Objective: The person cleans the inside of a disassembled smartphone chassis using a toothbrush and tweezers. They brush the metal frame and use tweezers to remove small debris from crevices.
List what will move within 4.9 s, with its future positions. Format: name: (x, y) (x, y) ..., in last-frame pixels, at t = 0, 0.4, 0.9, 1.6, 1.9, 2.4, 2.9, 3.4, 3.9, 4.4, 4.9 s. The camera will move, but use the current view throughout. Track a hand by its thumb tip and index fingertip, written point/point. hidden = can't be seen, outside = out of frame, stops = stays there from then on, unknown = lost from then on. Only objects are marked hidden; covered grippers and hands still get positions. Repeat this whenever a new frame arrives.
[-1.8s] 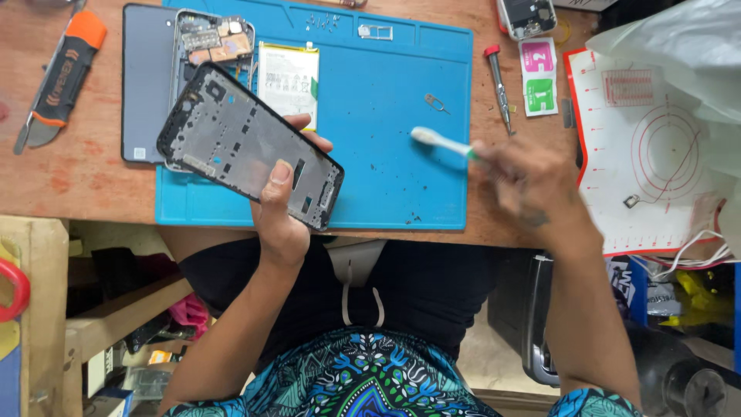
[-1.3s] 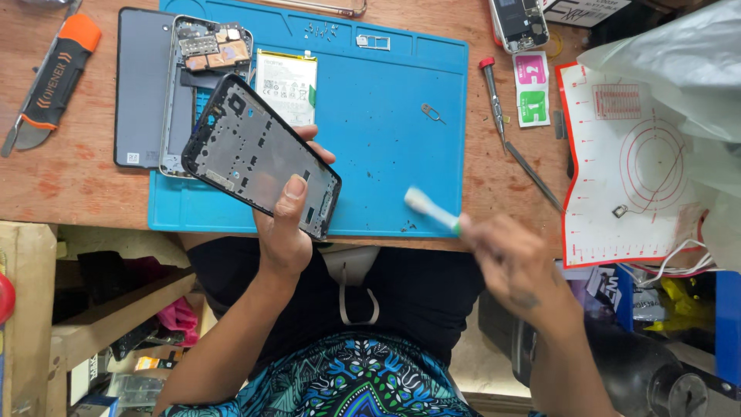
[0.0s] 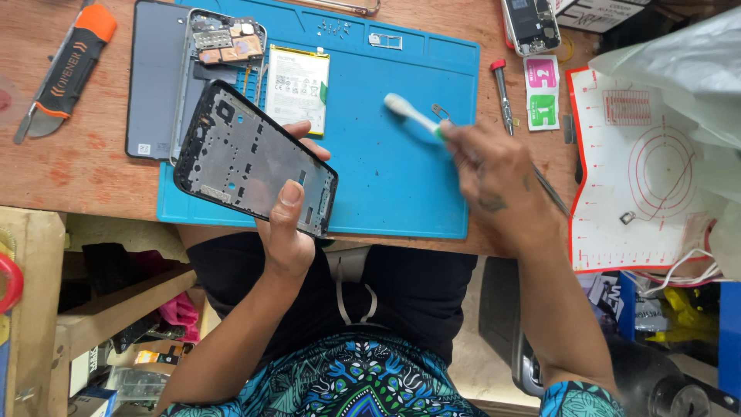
black-rimmed metal phone chassis: (257, 160) (282, 147) (304, 133) (308, 146) (329, 195) (322, 213) (322, 223) (326, 174) (334, 155) (378, 124) (369, 129)
white and green toothbrush: (443, 133) (460, 153) (459, 217) (454, 230) (452, 219) (408, 217) (426, 259) (455, 257) (437, 253) (435, 252) (421, 206)
left hand: (294, 187)/(301, 131) (308, 178)/(320, 126) (336, 171)/(347, 111) (344, 169)/(345, 125) (362, 191)/(338, 145) (359, 198)/(343, 159) (363, 200)/(346, 164) (361, 193)/(357, 151) (355, 181)/(364, 149) (382, 140)/(372, 121) (373, 144)/(350, 114)
right hand: (452, 153)/(442, 135) (463, 173)/(451, 153) (471, 232)/(459, 203) (456, 242)/(446, 210) (457, 243)/(451, 207) (416, 243)/(408, 210) (440, 276)/(432, 240) (457, 279)/(451, 247) (444, 267)/(438, 237) (438, 268)/(438, 238) (426, 221)/(421, 189)

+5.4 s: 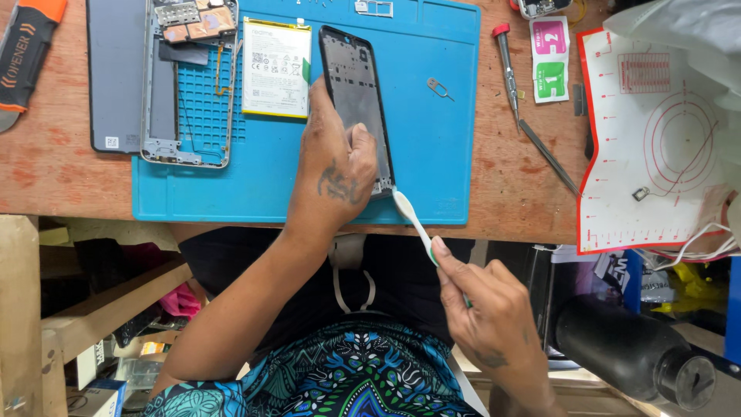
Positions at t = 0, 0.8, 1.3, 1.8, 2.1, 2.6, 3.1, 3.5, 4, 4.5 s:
black-rimmed metal phone chassis: (357, 110) (364, 145) (362, 148) (330, 172) (238, 153) (216, 148) (207, 150) (186, 146) (173, 150) (190, 145)
white and green toothbrush: (434, 255) (450, 202) (423, 178) (464, 92) (455, 161) (426, 124) (399, 220) (396, 209) (360, 178) (395, 143)
left hand: (358, 128)/(332, 75) (357, 160)/(325, 86) (357, 163)/(325, 94) (321, 187)/(313, 128) (246, 177)/(225, 94) (221, 177)/(195, 87) (213, 171)/(186, 95) (197, 177)/(154, 75) (184, 183)/(139, 86) (201, 183)/(162, 88)
right hand: (441, 272)/(437, 238) (454, 223)/(455, 185) (424, 184)/(417, 145) (464, 116)/(461, 77) (460, 157)/(440, 133) (442, 141)/(423, 120) (418, 214)/(394, 197) (414, 208)/(385, 190) (386, 193)/(357, 181) (408, 169)/(391, 148)

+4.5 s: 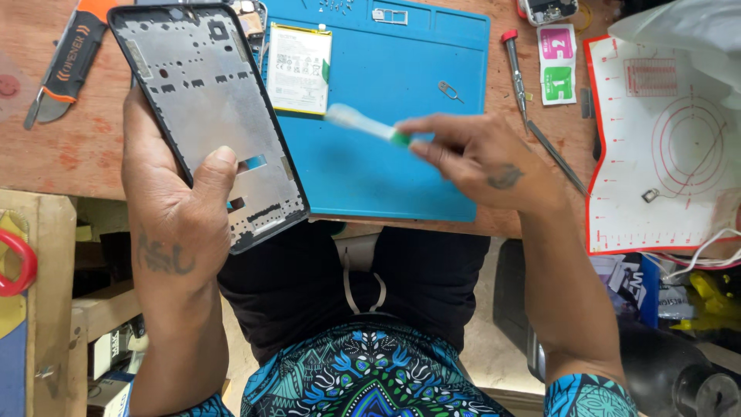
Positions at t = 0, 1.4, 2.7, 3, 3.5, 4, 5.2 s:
black-rimmed metal phone chassis: (211, 127) (359, 182) (347, 166) (366, 195) (359, 197) (356, 196) (362, 198)
white and green toothbrush: (401, 138) (428, 188) (478, 145) stops
metal tweezers: (557, 158) (557, 158) (543, 142) (541, 134) (594, 128) (506, 171) (401, 181)
left hand: (219, 161)/(189, 76) (347, 199)/(311, 108) (352, 186)/(338, 140) (356, 179)/(329, 116) (345, 166)/(330, 102) (346, 167)/(325, 100) (347, 172)/(323, 107)
right hand: (412, 162)/(397, 143) (436, 210)/(428, 180) (539, 146)/(552, 138) (533, 144)/(546, 132) (570, 127)/(575, 134) (484, 174)/(504, 171) (397, 180)/(410, 187)

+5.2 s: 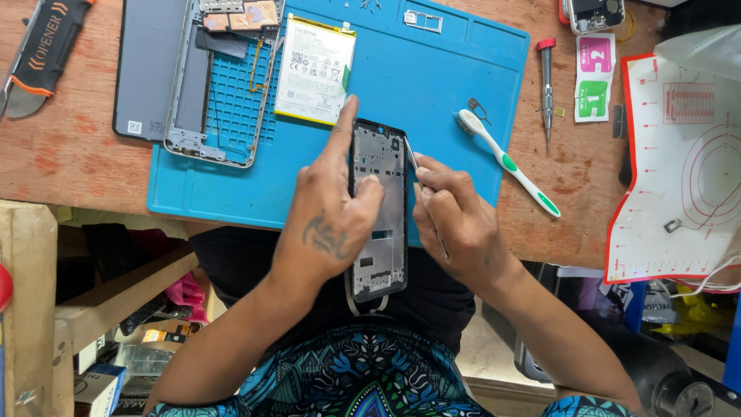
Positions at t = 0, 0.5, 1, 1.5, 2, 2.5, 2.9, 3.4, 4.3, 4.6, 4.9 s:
white and green toothbrush: (508, 163) (508, 163) (508, 163) (508, 163) (508, 163) (508, 163) (508, 163) (508, 163) (508, 163) (505, 169) (450, 219)
metal tweezers: (427, 199) (441, 195) (428, 198) (453, 175) (444, 188) (454, 172) (455, 175) (457, 203) (549, 151) (539, 156) (539, 156)
left hand: (367, 183)/(342, 104) (363, 178)/(336, 103) (373, 183)/(340, 102) (365, 173)/(336, 96) (368, 176)/(340, 99) (364, 175)/(340, 101) (366, 173)/(341, 96) (374, 180)/(350, 94) (377, 186)/(366, 107) (373, 167)/(363, 108) (368, 168)/(357, 110)
right hand: (416, 192)/(432, 203) (423, 187)/(445, 195) (415, 193)/(433, 204) (433, 173)/(453, 176) (430, 178)/(448, 189) (436, 168)/(455, 174) (435, 168)/(454, 176) (438, 187)/(456, 198) (546, 160)/(562, 150) (504, 192)/(525, 182) (498, 185)/(504, 182)

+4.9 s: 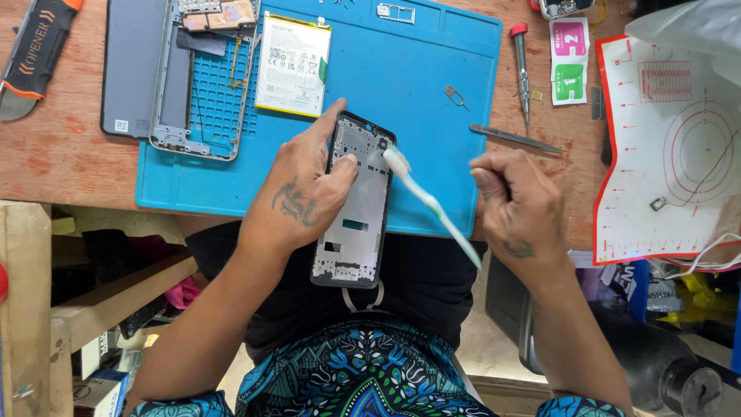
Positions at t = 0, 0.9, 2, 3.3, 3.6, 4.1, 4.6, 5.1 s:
black-rimmed metal phone chassis: (354, 200) (358, 201) (359, 200) (362, 193) (362, 186) (374, 184) (393, 171) (394, 175)
white and green toothbrush: (432, 205) (522, 173) (452, 170) (443, 295) (442, 182) (489, 214) (464, 217) (463, 192)
left hand: (349, 159)/(338, 106) (350, 160)/(338, 103) (357, 159)/(345, 94) (359, 160)/(348, 95) (357, 149)/(346, 86) (383, 150)/(369, 83) (420, 174)/(380, 102) (409, 202)/(393, 114)
right hand: (477, 171)/(484, 168) (484, 168)/(489, 165) (473, 191)/(464, 162) (482, 288)/(447, 264) (460, 200)/(447, 170) (496, 231)/(493, 199) (467, 234)/(463, 203) (468, 207)/(461, 177)

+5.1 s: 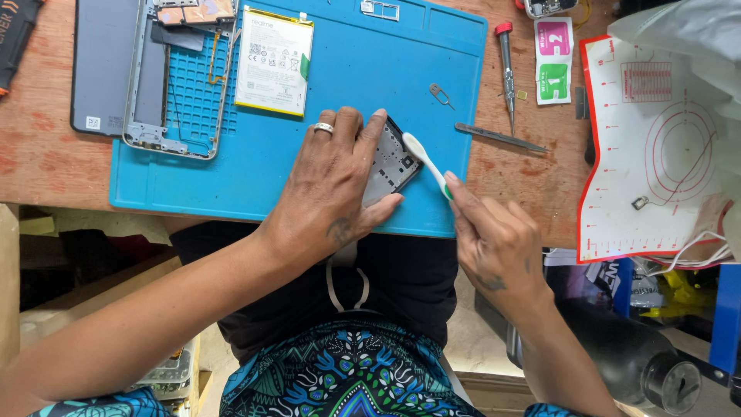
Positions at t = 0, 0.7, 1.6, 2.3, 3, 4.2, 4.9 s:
black-rimmed metal phone chassis: (377, 174) (377, 170) (376, 173) (377, 172) (377, 174) (306, 140) (267, 134)
white and green toothbrush: (448, 191) (464, 140) (446, 181) (440, 172) (461, 171) (457, 225) (385, 224)
left hand: (394, 201)/(375, 111) (393, 199)/(372, 101) (394, 202)/(374, 97) (392, 201)/(374, 97) (392, 203)/(375, 100) (345, 170)/(300, 36) (315, 159)/(239, 15)
right hand: (454, 206)/(446, 175) (467, 161)/(469, 125) (456, 202)/(449, 168) (453, 195)/(451, 162) (466, 190)/(464, 157) (474, 233)/(463, 202) (405, 247)/(385, 217)

